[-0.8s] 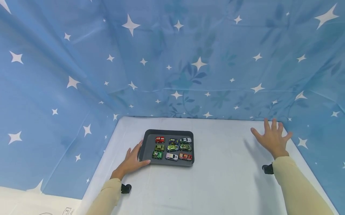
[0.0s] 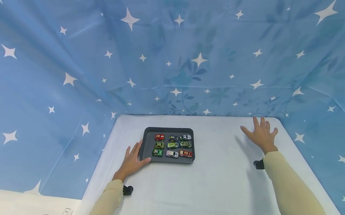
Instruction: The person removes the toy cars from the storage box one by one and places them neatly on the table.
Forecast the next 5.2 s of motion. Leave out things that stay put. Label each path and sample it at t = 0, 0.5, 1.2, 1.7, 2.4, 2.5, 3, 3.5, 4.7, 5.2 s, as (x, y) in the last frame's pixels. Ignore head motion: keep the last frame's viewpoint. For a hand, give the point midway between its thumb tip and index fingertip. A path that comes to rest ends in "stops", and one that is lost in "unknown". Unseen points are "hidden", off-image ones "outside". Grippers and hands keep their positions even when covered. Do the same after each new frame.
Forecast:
red toy car: (160, 137) (160, 137) (160, 137) (160, 137) (160, 137) (160, 137) (160, 136) (160, 137) (165, 130) (176, 128)
right hand: (252, 123) (235, 115) (212, 110) (186, 114) (161, 129) (160, 131) (161, 136) (161, 138) (166, 132) (176, 130)

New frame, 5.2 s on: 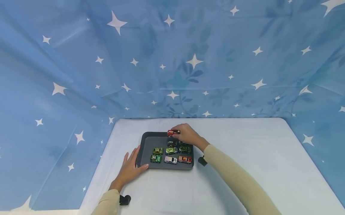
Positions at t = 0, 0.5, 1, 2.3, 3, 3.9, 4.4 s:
red toy car: (174, 133) (188, 130) (201, 132) (202, 143) stops
right hand: (173, 134) (188, 131) (202, 132) (204, 144) (205, 140) (193, 131) (181, 131)

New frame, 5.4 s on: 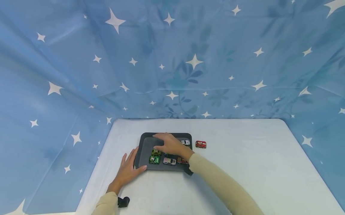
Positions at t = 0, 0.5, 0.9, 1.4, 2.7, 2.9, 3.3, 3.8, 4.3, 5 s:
olive green toy car: (156, 152) (156, 152) (156, 151) (156, 151) (155, 149) (158, 147) (164, 144) (179, 140) (193, 142) (202, 146)
right hand: (156, 142) (155, 147) (155, 150) (155, 153) (155, 149) (157, 148) (164, 145) (178, 141) (191, 143) (203, 147)

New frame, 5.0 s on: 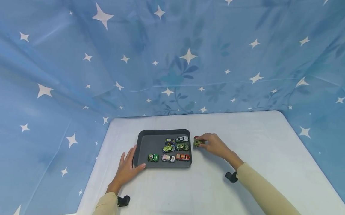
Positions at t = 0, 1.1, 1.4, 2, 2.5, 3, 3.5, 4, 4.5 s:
olive green toy car: (199, 142) (201, 151) stops
right hand: (201, 143) (202, 152) (203, 153) (201, 146) (191, 142) (175, 143) (159, 147) (150, 154) (151, 157)

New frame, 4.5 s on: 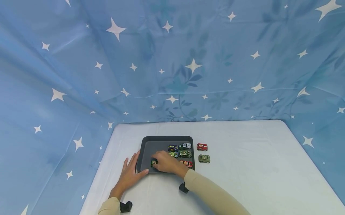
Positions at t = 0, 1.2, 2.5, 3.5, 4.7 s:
bright green toy car: (155, 162) (155, 162) (186, 153) (205, 163) (206, 169)
right hand: (154, 162) (154, 164) (185, 154) (205, 164) (206, 171)

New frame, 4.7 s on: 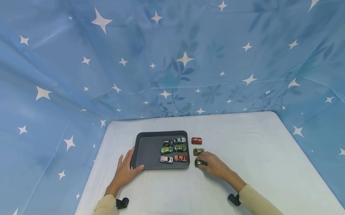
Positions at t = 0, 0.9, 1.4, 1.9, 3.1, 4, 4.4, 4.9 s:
right hand: (200, 164) (200, 160) (194, 152) (185, 146) (171, 140) stops

